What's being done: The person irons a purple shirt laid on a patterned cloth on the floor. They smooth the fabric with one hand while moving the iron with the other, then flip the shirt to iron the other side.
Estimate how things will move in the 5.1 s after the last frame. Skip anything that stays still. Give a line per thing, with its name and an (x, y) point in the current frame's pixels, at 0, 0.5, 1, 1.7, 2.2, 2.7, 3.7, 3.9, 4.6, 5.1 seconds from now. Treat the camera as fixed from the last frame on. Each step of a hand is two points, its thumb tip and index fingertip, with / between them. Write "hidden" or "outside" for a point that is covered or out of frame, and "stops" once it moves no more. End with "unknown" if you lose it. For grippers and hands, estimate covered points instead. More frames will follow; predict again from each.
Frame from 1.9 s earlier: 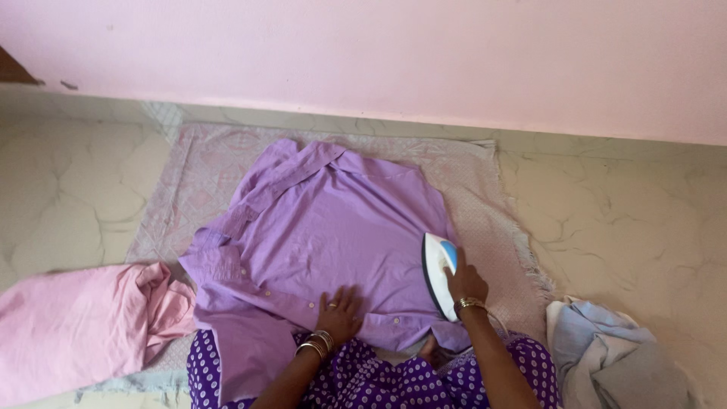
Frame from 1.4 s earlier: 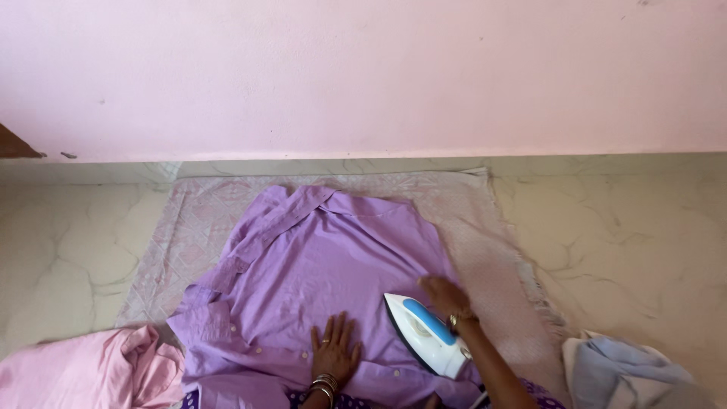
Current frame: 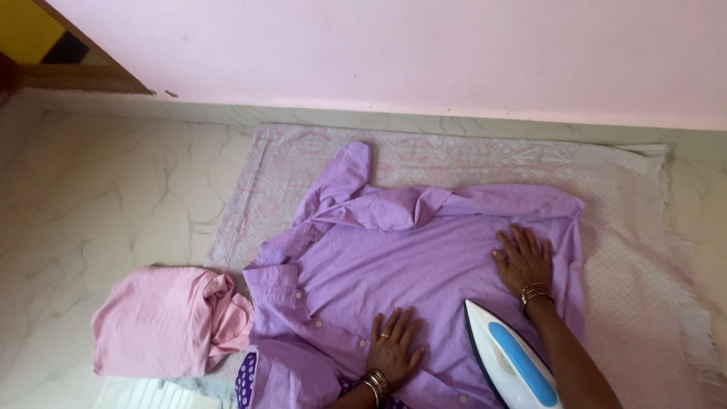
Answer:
white and blue iron: (511, 361) (511, 361) (511, 361) (511, 361) (511, 361) (511, 361) (511, 361) (511, 361) (499, 378) (429, 364)
purple shirt: (409, 284) (416, 271) (414, 280) (422, 276) (417, 280) stops
left hand: (418, 347)/(415, 318) (356, 171)/(350, 156) (342, 208)/(337, 207) (425, 224)/(423, 204) (410, 238)/(409, 214) (399, 290)/(400, 261) outside/(442, 399) outside/(447, 401) outside/(419, 391) outside/(421, 392)
right hand: (493, 252)/(499, 230) (502, 255)/(512, 236) (501, 255)/(510, 236) (500, 251)/(507, 231) (526, 259)/(539, 237) (574, 287)/(585, 262) (684, 385)/(695, 390) (626, 383)/(646, 365) (526, 395)/(515, 351) (449, 373)/(433, 334)

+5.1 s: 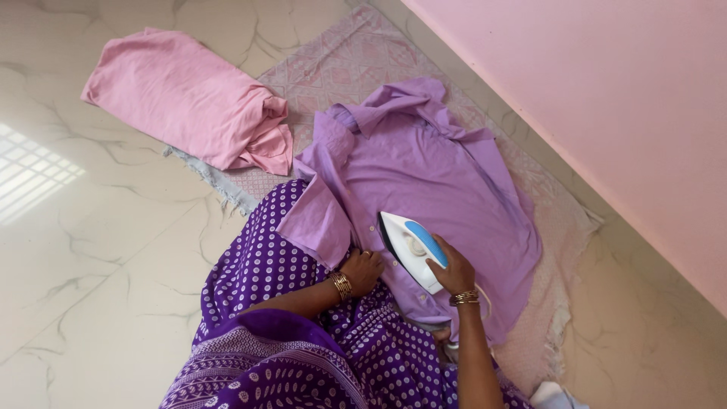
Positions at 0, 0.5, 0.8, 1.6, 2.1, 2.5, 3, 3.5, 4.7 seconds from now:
white and blue iron: (413, 250) (396, 234) (390, 221) (386, 212) (382, 189) (389, 164) (442, 184) (501, 271) (480, 264)
left hand: (374, 277)/(378, 267) (379, 277)/(385, 267) (381, 277)/(388, 266) (384, 276)/(392, 266) (389, 275)/(395, 266) (389, 276)/(394, 266) (386, 276)/(392, 266) (381, 273)/(389, 262) (413, 258)/(415, 234)
right hand: (427, 261)/(435, 233) (409, 242)/(416, 213) (398, 224)/(406, 196) (399, 220)/(404, 194) (394, 194)/(402, 171) (398, 169)/(409, 146) (449, 187)/(466, 173) (508, 273)/(531, 266) (488, 271)/(508, 261)

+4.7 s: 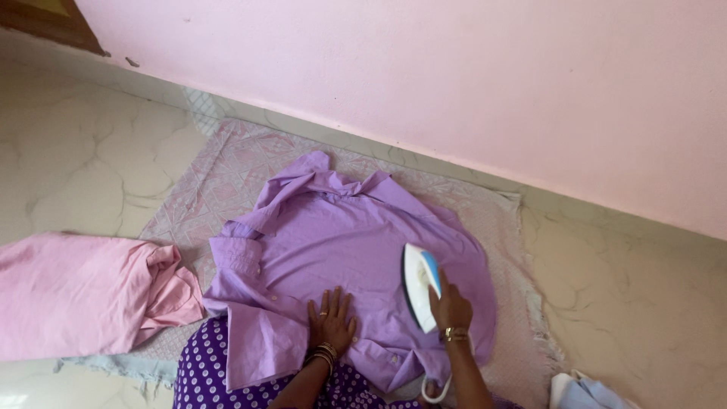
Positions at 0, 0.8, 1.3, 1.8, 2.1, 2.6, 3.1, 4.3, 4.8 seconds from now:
white and blue iron: (421, 285) (452, 249) (481, 302) (462, 321) (485, 309) (418, 317) (419, 296) (351, 235) (408, 239)
left hand: (354, 318)/(347, 292) (350, 315)/(344, 290) (353, 318)/(348, 292) (399, 363)/(394, 337) outside/(449, 398) outside (337, 311)/(327, 287) stops
right hand: (431, 288)/(443, 269) (457, 249)/(474, 239) (487, 305)/(507, 291) (468, 324)/(487, 306) (486, 318)/(513, 311) (424, 322)/(434, 298) (419, 296)/(436, 278) (355, 236)/(368, 217) (409, 234)/(427, 223)

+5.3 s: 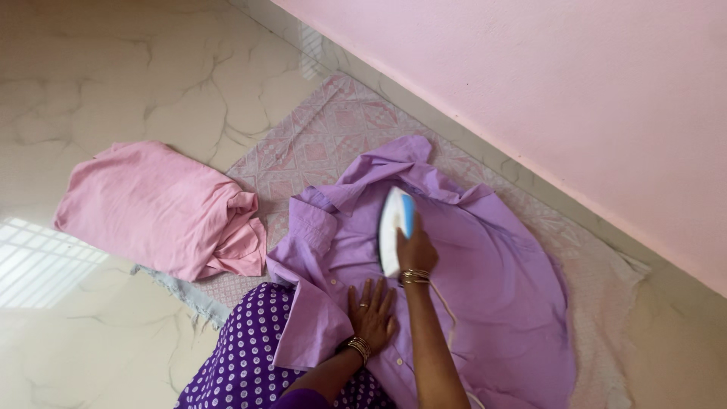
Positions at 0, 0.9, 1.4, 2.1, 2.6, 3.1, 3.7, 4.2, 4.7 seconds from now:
white and blue iron: (396, 229) (548, 299) (558, 355) outside outside (342, 394) (423, 382) outside outside
purple shirt: (423, 273) (423, 273) (423, 273) (405, 293) (399, 286) (404, 283) (402, 281) (405, 290) (402, 302)
left hand: (392, 319)/(390, 288) (386, 322)/(386, 291) (385, 319)/(385, 290) outside outside outside outside outside outside
right hand: (398, 231)/(418, 212) (539, 299)/(569, 294) (547, 350)/(576, 341) outside (424, 371)/(431, 337) (382, 356)/(389, 323) (447, 363)/(465, 338) outside/(549, 404) outside

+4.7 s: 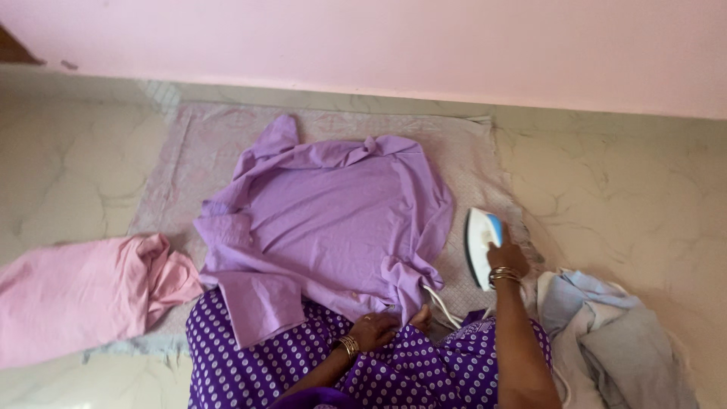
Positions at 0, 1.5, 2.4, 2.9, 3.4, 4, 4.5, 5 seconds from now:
white and blue iron: (484, 247) (515, 238) stops
purple shirt: (324, 227) (327, 221) (330, 217) (340, 217) (342, 222) (341, 223) (326, 244) (338, 243)
left hand: (396, 331)/(401, 316) (395, 290)/(397, 274) (359, 280)/(364, 278) (404, 322)/(404, 306) (268, 290)/(246, 278) (268, 294)/(264, 281) (235, 290)/(225, 285) (238, 241)/(234, 240)
right hand: (487, 244)/(502, 223) (507, 255)/(521, 256) (452, 251)/(461, 253) (443, 263)/(449, 267) (422, 267)/(423, 251) (301, 320)/(285, 303) outside (332, 407)/(321, 403)

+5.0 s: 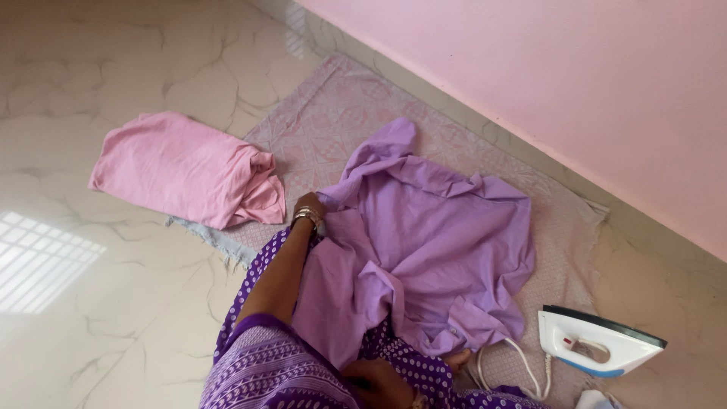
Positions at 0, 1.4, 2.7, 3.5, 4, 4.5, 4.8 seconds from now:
purple shirt: (415, 250) (439, 280) (511, 267) (569, 290) (511, 232) outside (460, 225)
left hand: (326, 199)/(322, 197) (344, 270)/(350, 249) (509, 96)/(499, 104) (700, 233)/outside (570, 92)/(562, 93) (609, 29)/(636, 12) (335, 188)/(347, 184)
right hand: (350, 387)/(342, 377) (543, 227)/(548, 222) outside (719, 202)/outside (658, 178)/(669, 160) outside (409, 265)/(409, 255)

